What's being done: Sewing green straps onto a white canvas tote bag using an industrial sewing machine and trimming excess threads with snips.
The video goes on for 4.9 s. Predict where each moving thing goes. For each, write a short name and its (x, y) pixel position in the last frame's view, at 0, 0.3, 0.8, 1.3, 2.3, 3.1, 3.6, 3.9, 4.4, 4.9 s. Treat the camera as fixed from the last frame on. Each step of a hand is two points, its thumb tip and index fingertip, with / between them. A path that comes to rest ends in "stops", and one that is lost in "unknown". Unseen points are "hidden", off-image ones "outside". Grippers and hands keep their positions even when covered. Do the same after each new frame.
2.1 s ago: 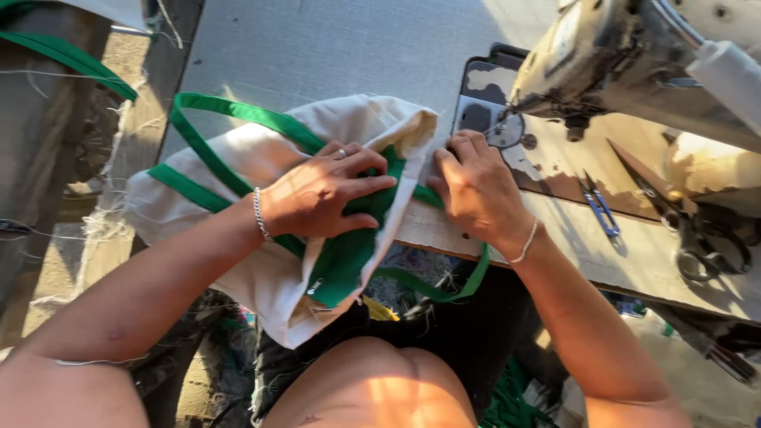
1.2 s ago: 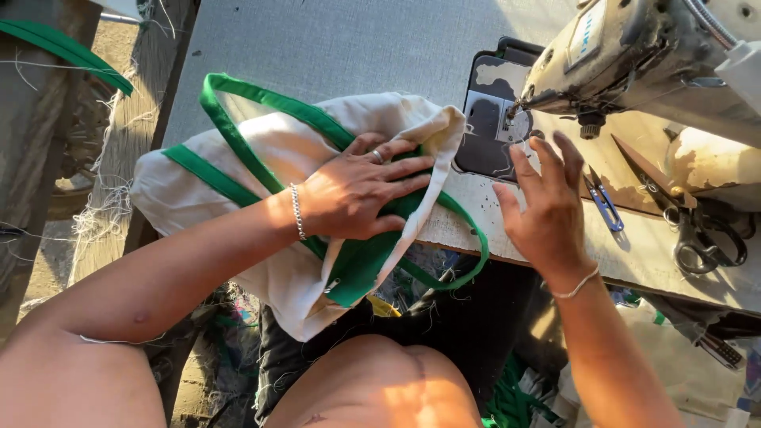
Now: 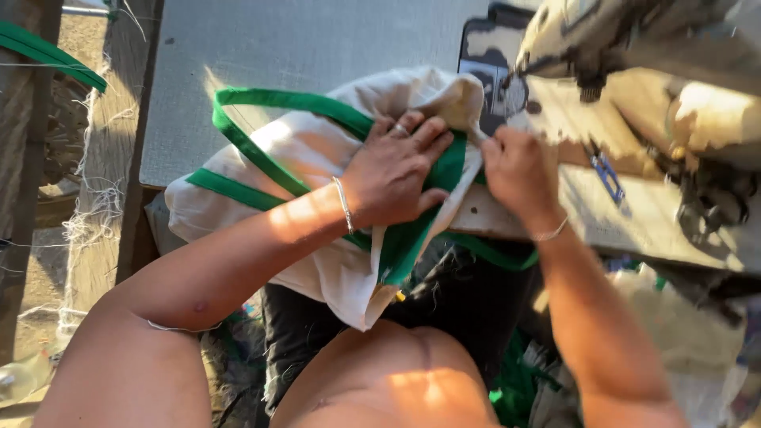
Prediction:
white canvas tote bag with green straps: (339, 190) (343, 186) (353, 176) (359, 171) (372, 178) (399, 160) (389, 164) (383, 164) (371, 169) (374, 166)
left hand: (445, 198)/(453, 136) (461, 187)/(457, 124) (472, 165)/(463, 99) (474, 167)/(469, 97) (481, 189)/(495, 128) (504, 121)/(510, 32) (503, 131)/(511, 47) (506, 118)/(514, 41) (505, 134)/(507, 67) (501, 129)/(506, 69)
right hand: (489, 143)/(498, 157) (474, 149)/(480, 160) (520, 197)/(532, 185) (535, 136)/(580, 134) (484, 153)/(494, 122) (512, 127)/(524, 117) (517, 97)/(528, 77) (516, 120)/(518, 113) (538, 96)/(544, 88) (523, 107)/(522, 107)

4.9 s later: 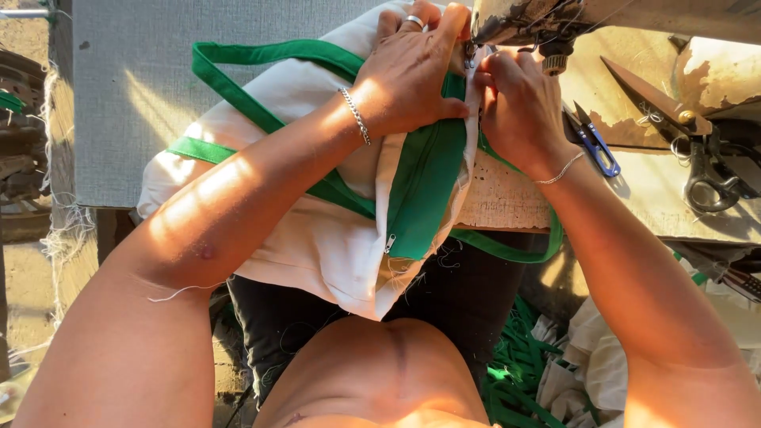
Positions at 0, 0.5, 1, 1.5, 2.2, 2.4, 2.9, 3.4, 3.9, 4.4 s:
white canvas tote bag with green straps: (327, 164) (328, 167) (337, 167) (341, 175) (344, 173) (335, 168) (329, 169) (322, 174) stops
left hand: (465, 110)/(460, 39) (469, 114)/(464, 14) (434, 109)/(439, 85) (423, 54)/(429, 39) (418, 65)/(421, 35) (451, 129)/(457, 106) (443, 168)/(463, 107) (438, 164)/(461, 105) (451, 151)/(462, 105) (444, 156)/(461, 117)
right hand: (490, 81)/(488, 82) (535, 69)/(544, 57) (463, 126)/(472, 92) (460, 130)/(468, 95) (461, 131)/(470, 92) (475, 117)/(484, 84) (516, 103)/(524, 101) (491, 125)/(485, 113) (461, 139)/(461, 118) (457, 118)/(460, 103)

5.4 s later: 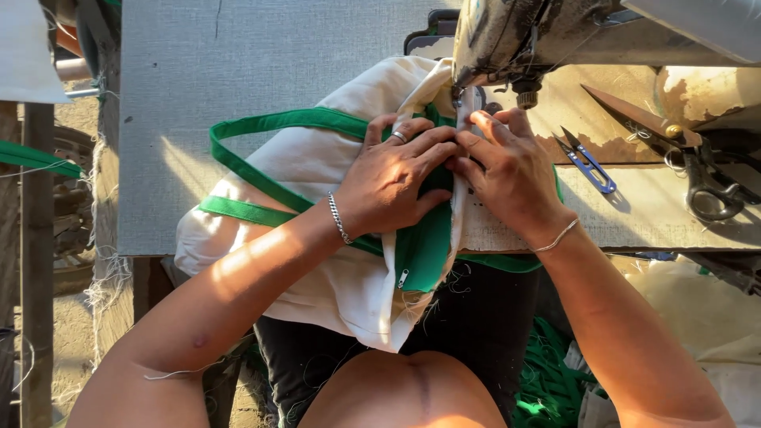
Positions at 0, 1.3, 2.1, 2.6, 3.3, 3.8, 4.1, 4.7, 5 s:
left hand: (446, 193)/(460, 149) (451, 192)/(459, 147) (447, 197)/(457, 148) (447, 203)/(456, 149) (442, 192)/(456, 144) (441, 190)/(454, 142) (438, 191)/(451, 142) (429, 243)/(426, 220) (419, 294)/(416, 276)

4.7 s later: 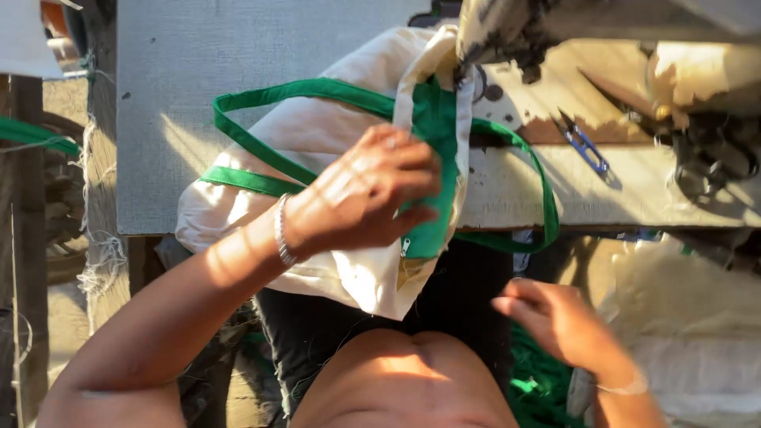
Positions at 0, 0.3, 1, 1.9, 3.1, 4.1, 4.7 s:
white canvas tote bag with green straps: (335, 176) (345, 175) (347, 182) (360, 200) (342, 193) (346, 196) (354, 192)
left hand: (434, 218)/(432, 195) (424, 268)/(420, 251) (426, 318)/(409, 306) (422, 256)/(431, 245) (440, 196)/(454, 146) (447, 223)/(453, 148) (424, 236)/(438, 241)
right hand: (503, 297)/(503, 306) (414, 267)/(409, 296) (406, 307)/(402, 315) (430, 339)/(422, 331) (516, 198)/(521, 173) (454, 307)/(428, 293) (450, 315)/(429, 294)

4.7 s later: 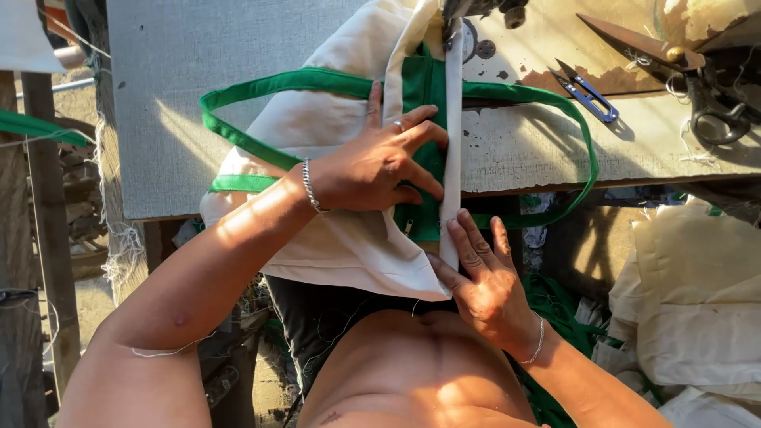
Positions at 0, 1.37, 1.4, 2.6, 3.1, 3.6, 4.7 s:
left hand: (419, 199)/(433, 202) (448, 273)/(443, 224) (446, 273)/(443, 223) (426, 306)/(443, 250) (433, 214)/(455, 198) (431, 212)/(454, 203) (444, 155)/(450, 98)

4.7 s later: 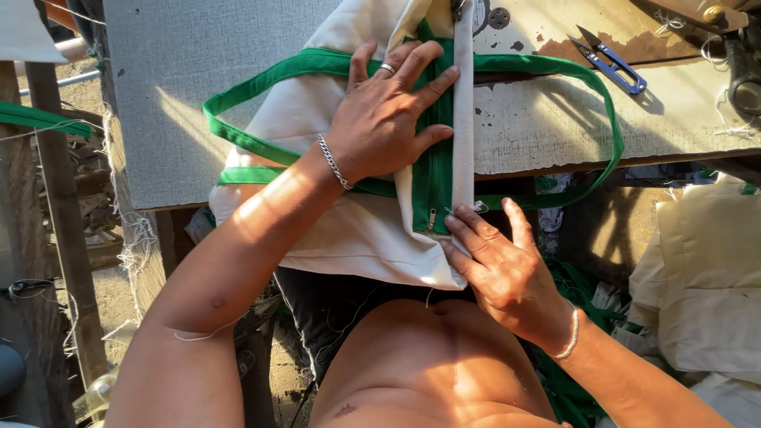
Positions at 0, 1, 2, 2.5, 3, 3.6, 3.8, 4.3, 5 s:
white canvas tote bag with green straps: (354, 145) (369, 133) (368, 129) (369, 125) (369, 123) (375, 99) (363, 103) (352, 113) (352, 110)
left hand: (450, 134)/(456, 70) (455, 115)/(458, 52) (463, 96)/(456, 51) (467, 102)/(445, 62) (454, 143)/(456, 100) (464, 175)/(462, 139) (439, 199)/(453, 157) (433, 254)/(454, 181) (401, 207)/(441, 197)
right hand: (472, 260)/(443, 245) (492, 239)/(461, 228) (491, 236)/(461, 229) (489, 239)/(458, 229) (486, 238)/(458, 229) (492, 222)/(463, 206) (474, 216)/(444, 203) (471, 223)/(452, 209) (619, 120)/(600, 117)

